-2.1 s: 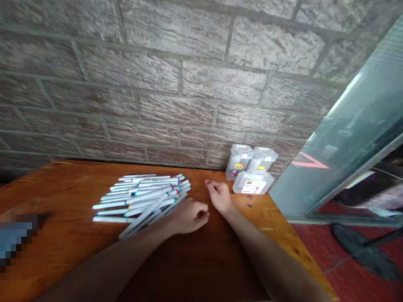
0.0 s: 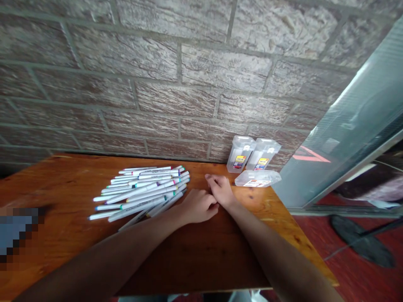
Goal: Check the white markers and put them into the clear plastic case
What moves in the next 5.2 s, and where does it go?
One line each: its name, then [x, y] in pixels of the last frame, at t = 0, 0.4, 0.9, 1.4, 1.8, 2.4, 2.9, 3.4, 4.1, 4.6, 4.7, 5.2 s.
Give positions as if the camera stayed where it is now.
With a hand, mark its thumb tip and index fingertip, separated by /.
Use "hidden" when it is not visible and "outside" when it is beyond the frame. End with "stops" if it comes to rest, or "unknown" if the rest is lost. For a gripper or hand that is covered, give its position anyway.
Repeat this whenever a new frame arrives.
clear plastic case with handle: [258, 179] [258, 179] [257, 201] [237, 189] [205, 183] [199, 189] [198, 191] [197, 191] [194, 185] stops
left hand: [216, 205]/[212, 209] [216, 205]/[212, 209] [217, 204]/[210, 211] [217, 193]/[218, 188] [199, 181]/[196, 170] [182, 173]/[185, 177] [182, 173]/[185, 178] [175, 174]/[182, 178] [172, 176]/[181, 175] [171, 179]/[180, 178] stops
right hand: [207, 174]/[212, 189] [207, 175]/[211, 190] [260, 216]/[256, 177] [242, 209]/[233, 177] [213, 181]/[203, 177] [216, 176]/[210, 181] [217, 176]/[210, 178] [219, 179]/[213, 177] [217, 184]/[213, 177] [217, 189]/[213, 181] stops

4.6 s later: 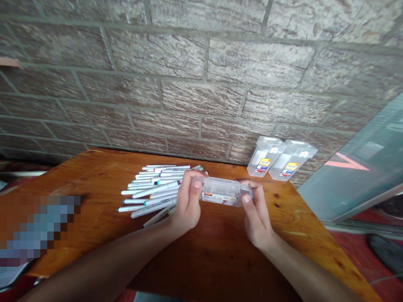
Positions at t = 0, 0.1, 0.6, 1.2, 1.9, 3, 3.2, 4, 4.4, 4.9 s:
clear plastic case with handle: [221, 191] [221, 192] [223, 193] [223, 194] [222, 193] [220, 194] [220, 195] [214, 175] [223, 190] [227, 186]
left hand: [197, 181]/[204, 180] [198, 181]/[205, 181] [197, 182]/[205, 181] [198, 183]/[206, 182] [200, 181]/[206, 180] [204, 178]/[207, 180] [201, 171]/[203, 179] [224, 191]/[224, 174] [220, 197]/[226, 179] [210, 174]/[219, 174]
right hand: [245, 196]/[239, 186] [246, 196]/[241, 186] [248, 196]/[243, 187] [247, 196]/[245, 191] [245, 194]/[245, 186] [243, 189]/[241, 183] [232, 194]/[232, 182] [219, 207]/[219, 179] [245, 181]/[246, 167] [248, 183]/[245, 179]

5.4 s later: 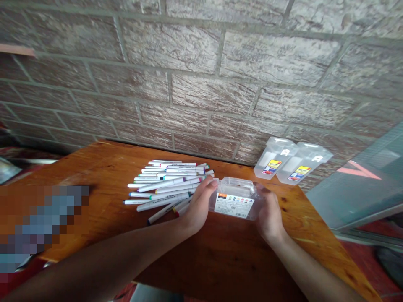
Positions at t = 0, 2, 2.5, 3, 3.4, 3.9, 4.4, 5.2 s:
clear plastic case with handle: [236, 199] [233, 204] [232, 205] [233, 204] [235, 204] [236, 203] [237, 218] [236, 190]
right hand: [256, 185]/[247, 192] [259, 188]/[250, 200] [257, 189]/[250, 201] [262, 187]/[250, 202] [264, 184]/[251, 200] [264, 182]/[253, 195] [264, 176]/[252, 196] [271, 177]/[271, 192]

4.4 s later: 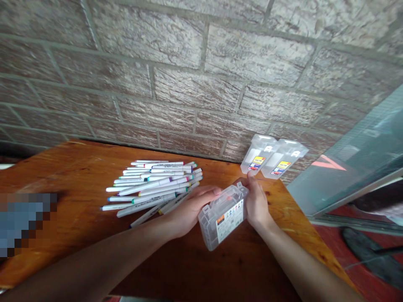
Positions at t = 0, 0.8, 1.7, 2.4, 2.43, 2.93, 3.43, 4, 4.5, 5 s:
clear plastic case with handle: [224, 215] [223, 187] [226, 184] [234, 207] [235, 203] [240, 176] [244, 189] [246, 224] [220, 235] [221, 238]
left hand: [223, 191]/[228, 201] [211, 175]/[215, 180] [193, 160]/[195, 164] [200, 171]/[209, 177] [200, 173]/[210, 179] [216, 186]/[218, 178] [221, 166]/[221, 167] [247, 208]/[245, 203] [198, 282]/[203, 236] [211, 203]/[210, 203]
right hand: [249, 172]/[238, 192] [255, 172]/[255, 187] [253, 166]/[248, 169] [237, 179]/[236, 184] [239, 176]/[238, 181] [262, 166]/[263, 169] [275, 199]/[276, 197] [273, 230]/[273, 231] [266, 237]/[266, 228] [219, 181]/[218, 178]

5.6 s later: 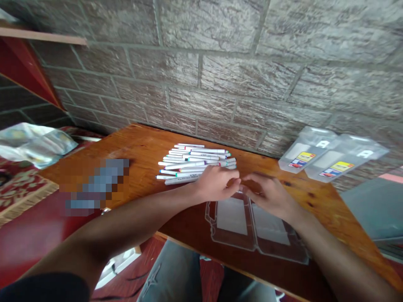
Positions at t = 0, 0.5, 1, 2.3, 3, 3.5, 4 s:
left hand: [238, 181]/[232, 186] [224, 161]/[223, 168] [189, 139]/[192, 140] [182, 141]/[187, 141] [176, 137]/[180, 136] [185, 143]/[188, 142] [187, 146]/[189, 146]
right hand: [242, 186]/[240, 184] [265, 168]/[268, 179] [275, 166]/[275, 175] [202, 152]/[201, 146] [172, 167]/[173, 167] [178, 154]/[184, 159] [215, 145]/[219, 152]

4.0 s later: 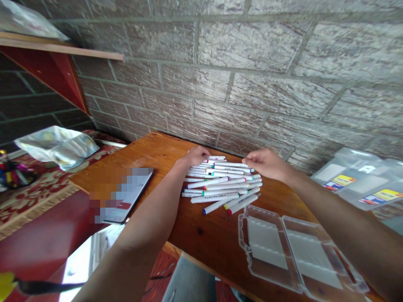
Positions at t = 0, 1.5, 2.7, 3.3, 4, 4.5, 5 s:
white marker with pink tip: hidden [295, 180] [313, 209] [303, 194] [300, 187] [302, 189] [302, 193]
left hand: [208, 158]/[210, 158] [285, 180]/[293, 180] [298, 203]/[289, 203] [287, 189]/[289, 187] [278, 182]/[283, 176] [286, 191]/[288, 182] [286, 188]/[285, 186]
right hand: [242, 161]/[245, 168] [327, 191]/[308, 181] [314, 202]/[304, 209] [318, 198]/[309, 194] [329, 194]/[317, 187] stops

